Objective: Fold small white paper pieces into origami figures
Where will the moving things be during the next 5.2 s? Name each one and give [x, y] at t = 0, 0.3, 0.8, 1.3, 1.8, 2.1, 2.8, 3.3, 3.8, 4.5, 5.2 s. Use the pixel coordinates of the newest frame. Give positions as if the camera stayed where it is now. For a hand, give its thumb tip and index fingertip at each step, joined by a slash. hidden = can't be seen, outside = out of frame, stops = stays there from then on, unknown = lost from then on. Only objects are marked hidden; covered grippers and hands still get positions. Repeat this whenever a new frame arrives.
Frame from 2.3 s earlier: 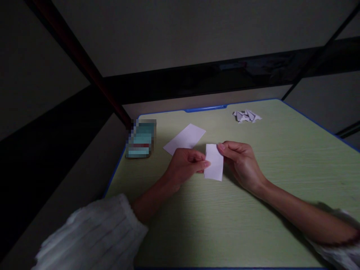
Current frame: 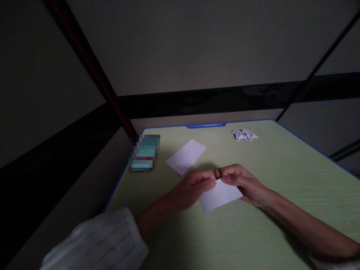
small folded white paper: [220, 195] [248, 184] [214, 185] [217, 187] [212, 179] [215, 190] [219, 200] [233, 200] [232, 195] [221, 188] [214, 174]
left hand: [218, 181]/[208, 190] [211, 170]/[200, 183] [211, 175]/[203, 182] [211, 169]/[204, 179] [210, 167]/[202, 179] [216, 181]/[207, 189] [222, 185]/[214, 194] [222, 185]/[207, 193] [209, 168]/[202, 192] [210, 173]/[210, 181] [217, 188]/[205, 184]
right hand: [222, 178]/[232, 187] [240, 167]/[241, 175] [213, 178]/[221, 187] [226, 176]/[233, 184] [218, 172]/[220, 185] [213, 182]/[219, 192] [216, 179]/[230, 200] [236, 177]/[239, 191] [231, 175]/[240, 188] [234, 172]/[250, 195] [213, 171]/[221, 187]

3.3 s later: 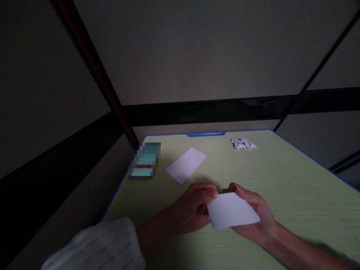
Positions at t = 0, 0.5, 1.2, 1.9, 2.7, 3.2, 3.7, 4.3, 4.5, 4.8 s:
small folded white paper: [231, 211] [231, 206] [220, 198] [213, 183] [216, 181] [215, 182] [205, 180] [204, 179] [204, 177] [204, 174]
left hand: [220, 195]/[206, 203] [207, 177]/[201, 202] [208, 183]/[208, 191] [216, 198]/[204, 194] [220, 194]/[214, 184] [217, 190]/[210, 180] [207, 178]/[207, 176] [208, 178]/[207, 185] [206, 175]/[205, 182] [203, 173]/[204, 183]
right hand: [234, 187]/[238, 202] [229, 185]/[239, 198] [232, 182]/[248, 206] [212, 180]/[220, 197] [212, 182]/[220, 189] [212, 179]/[221, 188] [212, 176]/[215, 179] [209, 182]/[216, 173] [209, 181]/[215, 171] [210, 178]/[216, 169]

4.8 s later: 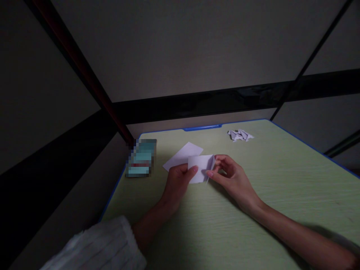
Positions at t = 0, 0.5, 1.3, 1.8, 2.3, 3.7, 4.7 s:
small folded white paper: [201, 168] [204, 172] [201, 174] [200, 173] [205, 172] [199, 182] [200, 185]
left hand: [199, 167]/[201, 176] [201, 169]/[200, 181] [199, 171]/[202, 174] [197, 167]/[194, 164] [200, 175]/[204, 164] [194, 162]/[191, 177] [204, 174]/[202, 175]
right hand: [207, 171]/[212, 162] [205, 177]/[211, 172] [211, 170]/[215, 157] [204, 176]/[208, 182] [210, 165]/[211, 181] [211, 184]/[195, 172] [204, 193]/[196, 188]

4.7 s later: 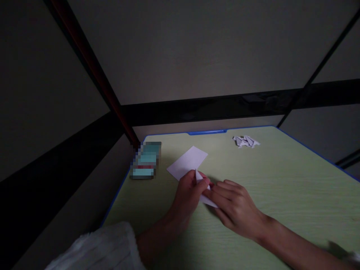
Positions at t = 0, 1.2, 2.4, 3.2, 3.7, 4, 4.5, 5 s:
small folded white paper: [205, 191] [206, 189] [206, 188] [212, 178] [208, 184] [209, 181] [204, 186] [209, 178]
left hand: [210, 180]/[207, 180] [206, 173]/[206, 178] [208, 174]/[207, 178] [212, 178]/[214, 178] [204, 175]/[203, 187] [200, 168]/[202, 184] [201, 168]/[203, 183] [205, 172]/[202, 183]
right hand: [209, 200]/[201, 194] [209, 179]/[210, 191] [206, 187]/[210, 202] [211, 179]/[213, 183] [209, 180]/[210, 192] [211, 177]/[208, 197] [204, 185]/[206, 205] [212, 184]/[207, 191]

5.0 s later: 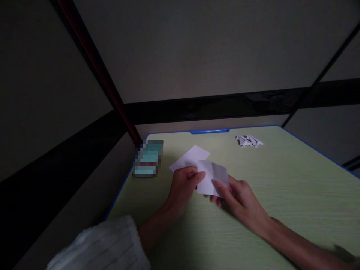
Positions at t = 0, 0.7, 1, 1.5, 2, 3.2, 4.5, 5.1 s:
small folded white paper: [212, 178] [205, 183] [204, 183] [204, 183] [206, 184] [214, 193] [213, 189] [214, 189]
left hand: [207, 171]/[205, 182] [201, 169]/[200, 180] [202, 169]/[199, 180] [196, 166]/[208, 170] [207, 172]/[209, 171] [215, 181]/[210, 175] [218, 195]/[211, 162] [220, 196]/[214, 164]
right hand: [215, 184]/[210, 190] [219, 194]/[203, 178] [218, 196]/[201, 183] [215, 195]/[201, 183] [219, 198]/[204, 194] [212, 190]/[214, 184] [215, 185]/[210, 183] [216, 185]/[213, 184]

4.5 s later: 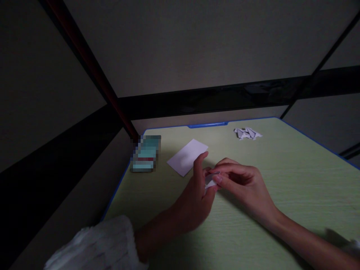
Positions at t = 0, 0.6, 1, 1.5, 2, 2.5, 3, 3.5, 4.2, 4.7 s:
small folded white paper: [210, 181] [212, 182] [213, 182] [214, 169] [208, 166] [209, 168] [208, 169] stops
left hand: [216, 187]/[209, 154] [217, 188]/[212, 157] [216, 187]/[212, 158] [209, 167]/[198, 161] [201, 162]/[198, 164] [202, 164]/[197, 166] [201, 164]/[197, 167] [201, 164]/[197, 167] [200, 163]/[195, 167] [201, 164]/[193, 160]
right hand: [212, 177]/[208, 175] [214, 177]/[211, 177] [216, 177]/[213, 182] [231, 158]/[232, 164] [222, 165]/[222, 165] [214, 168]/[214, 170] [214, 168]/[214, 172] [214, 169]/[213, 170] [214, 168]/[213, 170] [214, 167]/[215, 173]

